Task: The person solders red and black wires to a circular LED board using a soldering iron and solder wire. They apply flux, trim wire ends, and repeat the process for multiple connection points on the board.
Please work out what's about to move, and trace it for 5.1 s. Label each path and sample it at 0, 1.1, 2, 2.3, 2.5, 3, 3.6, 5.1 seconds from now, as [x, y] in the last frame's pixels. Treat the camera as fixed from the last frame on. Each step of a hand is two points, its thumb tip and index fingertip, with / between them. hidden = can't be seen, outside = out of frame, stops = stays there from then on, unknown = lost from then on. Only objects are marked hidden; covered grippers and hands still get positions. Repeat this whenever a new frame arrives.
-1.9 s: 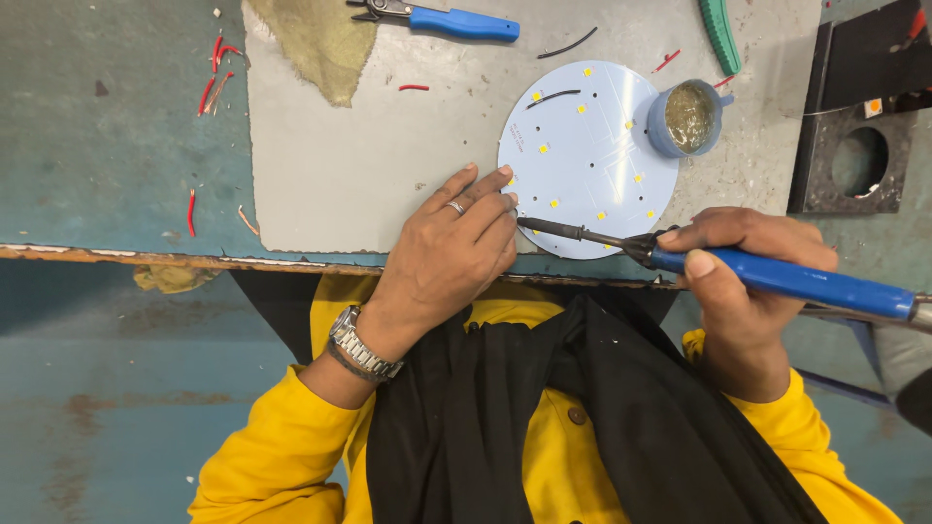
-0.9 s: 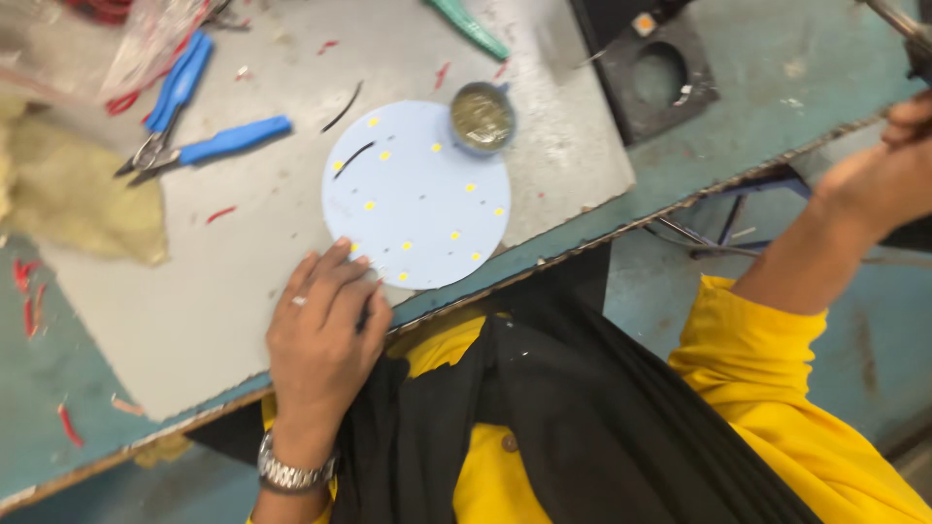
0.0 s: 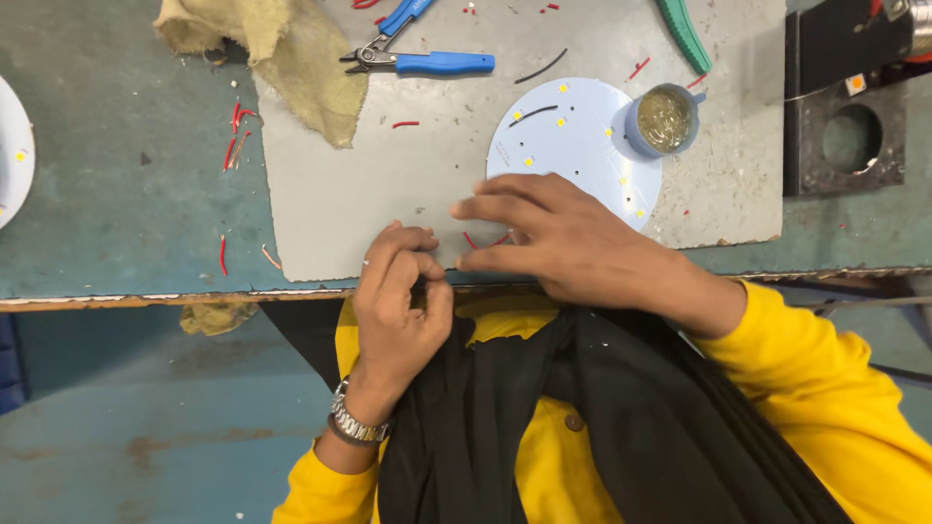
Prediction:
short red lead wire: [486, 243] [513, 228] [509, 237] [506, 238] [507, 239] [512, 233] [508, 214] [494, 229]
left hand: [436, 273]/[435, 270] [510, 244]/[502, 230] [503, 248]/[499, 237] [477, 246]/[483, 232] [495, 242]/[493, 228] [506, 235]/[501, 225] [510, 243]/[499, 225] [485, 244]/[487, 228]
right hand: [534, 255]/[479, 255] [525, 223]/[522, 207] [522, 227]/[521, 217] [522, 227]/[521, 217] [521, 228]/[520, 216] [523, 228]/[521, 213] [525, 208]/[527, 193] [510, 223]/[510, 211]

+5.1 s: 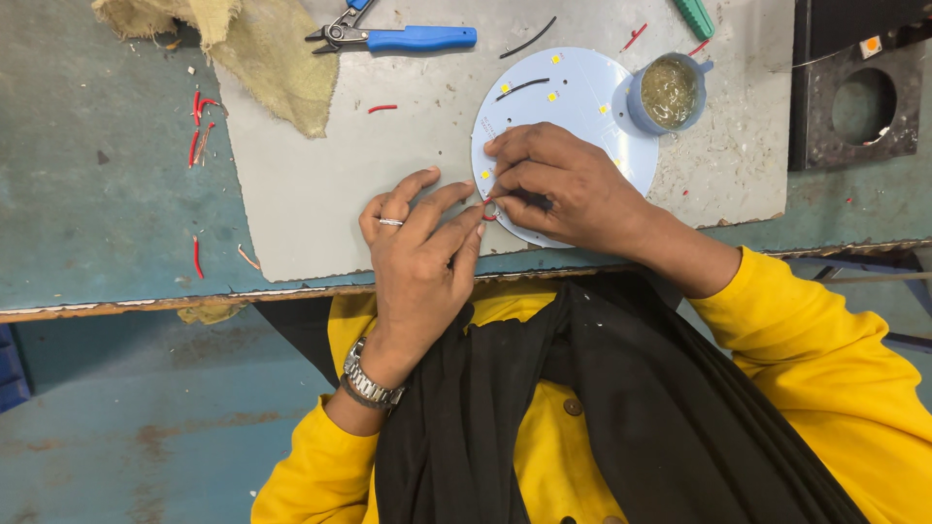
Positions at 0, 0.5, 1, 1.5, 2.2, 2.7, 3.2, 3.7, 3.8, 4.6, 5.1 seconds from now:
blue-handled wire cutters: [387, 31] [387, 31] [387, 31] [387, 31] [387, 31] [387, 31] outside outside [589, 84] [574, 231] [569, 228]
short red lead wire: [486, 211] [489, 208] [491, 206] [489, 208] [491, 201] [507, 179] [520, 178] [525, 181] [530, 184] [540, 185] [541, 183]
left hand: [477, 227]/[479, 210] [482, 225]/[482, 210] [485, 221]/[485, 207] [479, 210]/[478, 203] [486, 205]/[478, 204] [500, 194]/[488, 189] [513, 191]/[502, 186] [519, 195]/[508, 190] [522, 196]/[510, 191] [532, 199]/[517, 194] [531, 198]/[517, 195]
right hand: [502, 203]/[502, 191] [505, 198]/[503, 186] [509, 196]/[505, 183] [502, 197]/[501, 185] [503, 199]/[500, 183] [539, 64]/[527, 5] unknown

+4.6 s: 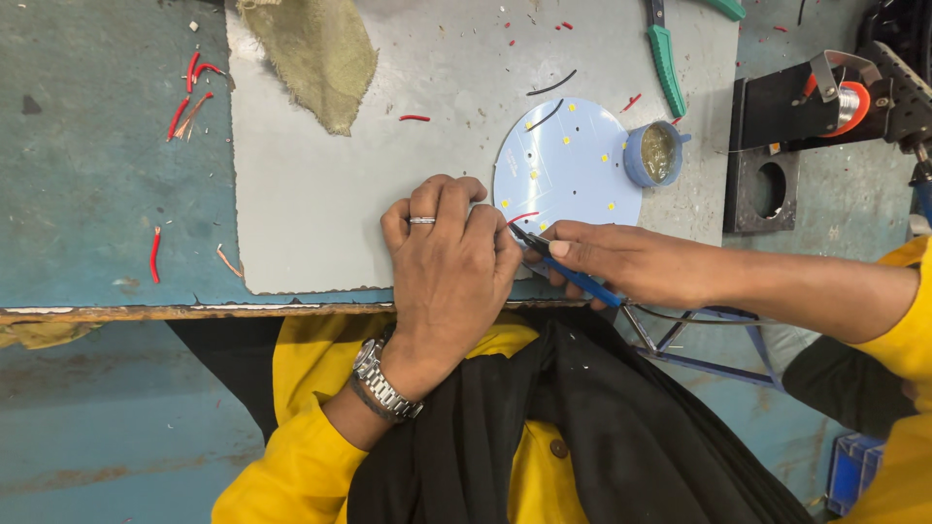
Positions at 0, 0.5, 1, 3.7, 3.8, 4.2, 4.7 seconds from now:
blue-handled wire cutters: [568, 266] [566, 263] [558, 261] [413, 45] stops
green-handled wire stripper: [670, 36] [670, 36] [670, 36] hidden [739, 74] [600, 291] [588, 287]
short red lead wire: [514, 220] [515, 218] [513, 219] [493, 237] [499, 241] [510, 247] [508, 247]
left hand: [505, 231]/[492, 225] [504, 230]/[491, 226] [503, 231]/[489, 229] [487, 244]/[474, 239] [494, 247]/[478, 246] [503, 254]/[487, 255] [504, 255]/[488, 253]

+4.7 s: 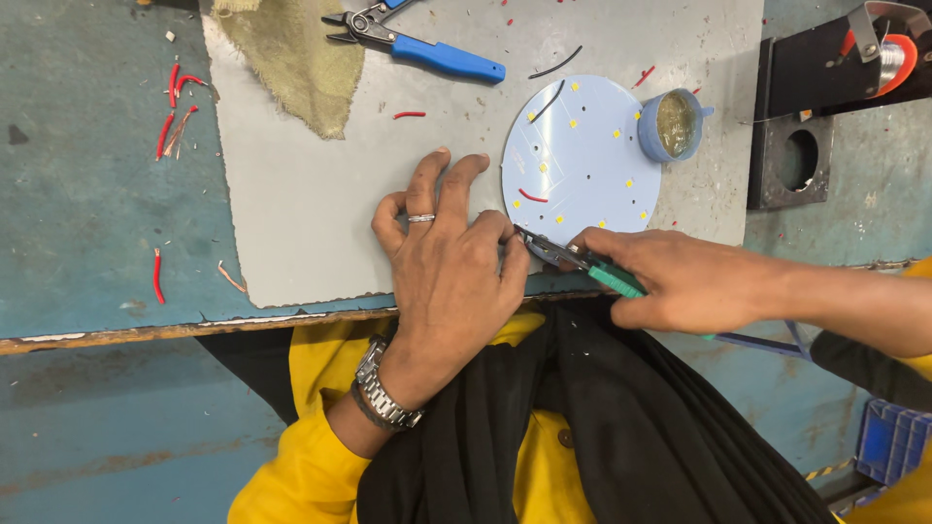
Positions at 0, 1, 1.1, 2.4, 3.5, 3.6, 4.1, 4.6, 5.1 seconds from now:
green-handled wire stripper: [604, 271] [587, 284] [585, 283] [572, 268] [657, 48] [665, 29] stops
small blue flux cup: [671, 127] [671, 127] [671, 127] [671, 127] hidden hidden hidden [733, 32] [595, 173]
short red lead wire: [518, 233] hidden hidden hidden [504, 236] [500, 232] [505, 231] [513, 237] [513, 237]
left hand: [514, 242]/[498, 240] [505, 250]/[491, 251] [505, 252]/[491, 253] [485, 257]/[478, 251] [465, 243]/[454, 238] [461, 239]/[450, 233] [476, 240]/[466, 232] [479, 254]/[468, 242] [466, 266]/[455, 243]
right hand: [611, 320]/[574, 254] [594, 326]/[575, 271] [589, 325]/[570, 273] [575, 307]/[550, 251] unknown

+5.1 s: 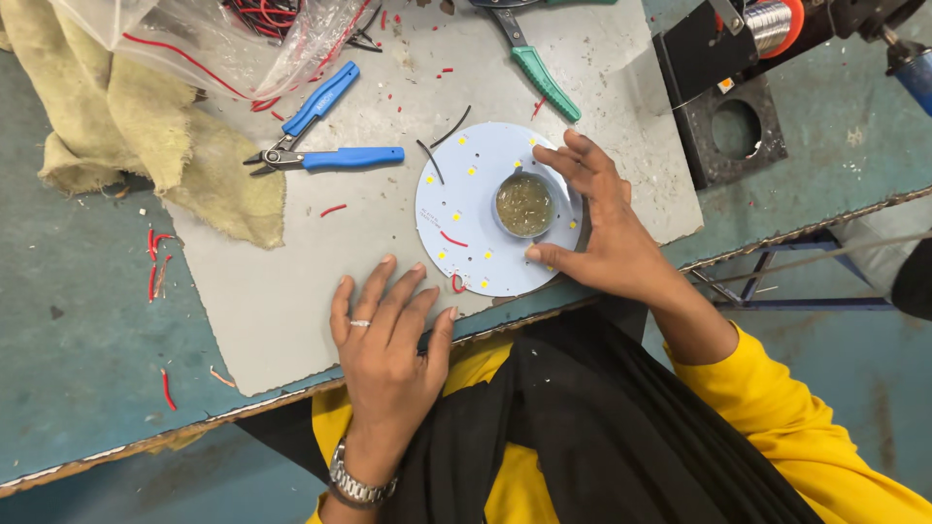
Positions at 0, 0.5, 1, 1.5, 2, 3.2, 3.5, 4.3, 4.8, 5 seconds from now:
small blue flux cup: [527, 204] [487, 247] [483, 269] [484, 269] [478, 272] [608, 150] stops
short red lead wire: [456, 284] [456, 284] [456, 284] hidden hidden [455, 297] [451, 297] [451, 304] stops
left hand: [449, 312]/[433, 295] [465, 322]/[449, 293] [487, 328]/[473, 285] [494, 325]/[478, 280] [493, 327]/[477, 284] [455, 305]/[445, 296] [447, 312]/[438, 299] [446, 314]/[431, 311] [438, 316]/[428, 306] [433, 317]/[425, 305]
right hand: [526, 258]/[566, 131] [505, 274]/[506, 202] [524, 281]/[500, 211] [532, 284]/[493, 209] [527, 286]/[481, 217] [554, 240]/[596, 171] [492, 301]/[485, 244] [488, 306]/[482, 250] stops

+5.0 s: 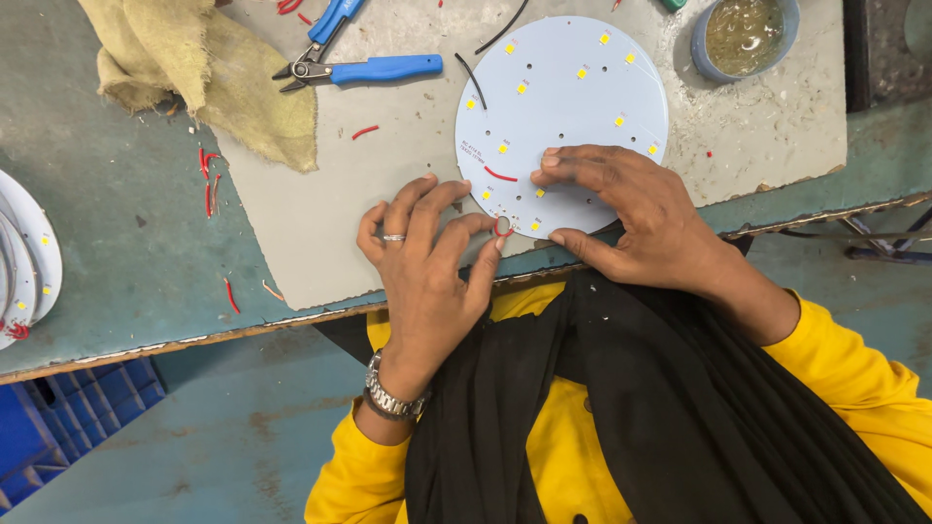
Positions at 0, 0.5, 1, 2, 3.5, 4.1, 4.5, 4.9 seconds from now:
left hand: [494, 241]/[486, 227] [498, 235]/[487, 211] [492, 235]/[476, 208] [493, 233]/[480, 228] [490, 231]/[476, 231] [492, 231]/[480, 232] [491, 229]/[476, 230] [487, 236]/[470, 237]
right hand: [554, 237]/[547, 175] [557, 236]/[550, 173] [557, 240]/[544, 187] [551, 240]/[550, 164] [560, 256]/[532, 205] [545, 246]/[523, 202] [637, 171]/[653, 126] outside

